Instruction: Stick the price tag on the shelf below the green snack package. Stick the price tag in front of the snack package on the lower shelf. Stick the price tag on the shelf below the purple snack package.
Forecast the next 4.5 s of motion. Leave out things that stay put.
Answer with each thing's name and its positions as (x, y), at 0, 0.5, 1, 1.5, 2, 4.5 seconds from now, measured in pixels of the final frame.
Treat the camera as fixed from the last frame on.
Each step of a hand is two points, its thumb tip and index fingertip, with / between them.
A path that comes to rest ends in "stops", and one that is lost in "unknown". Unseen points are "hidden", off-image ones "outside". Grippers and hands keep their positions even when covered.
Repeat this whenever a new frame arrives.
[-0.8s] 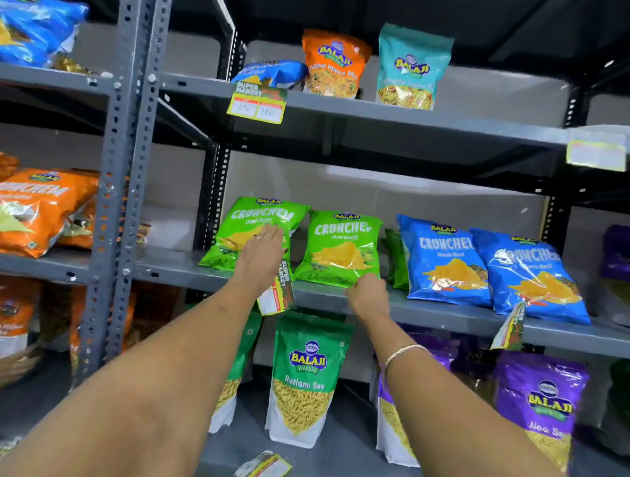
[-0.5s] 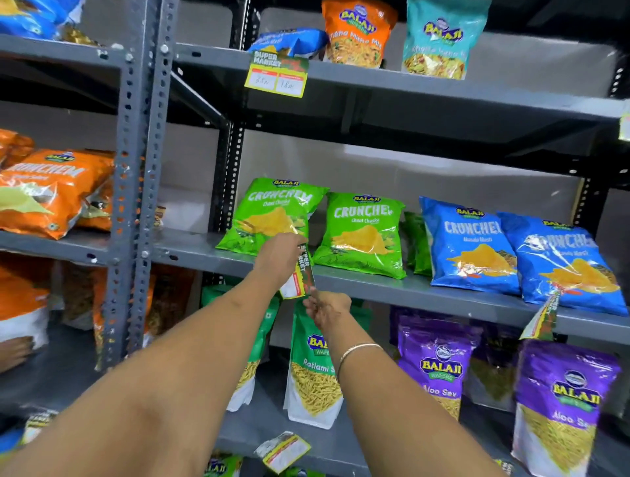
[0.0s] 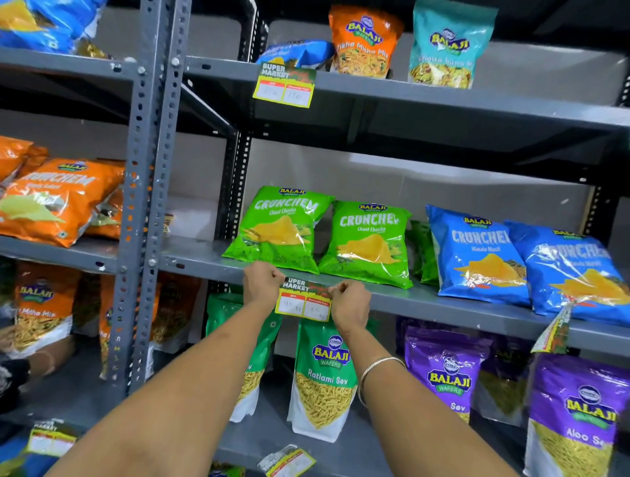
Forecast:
yellow supermarket price tag: (287, 462) (287, 462) (287, 462) (280, 462) outside outside
left hand: (277, 277)/(283, 283) (277, 278)/(278, 280) (264, 313)/(252, 338) unknown
right hand: (336, 288)/(329, 296) (332, 286)/(335, 295) (335, 358)/(345, 369) (292, 451)/(289, 450) outside outside

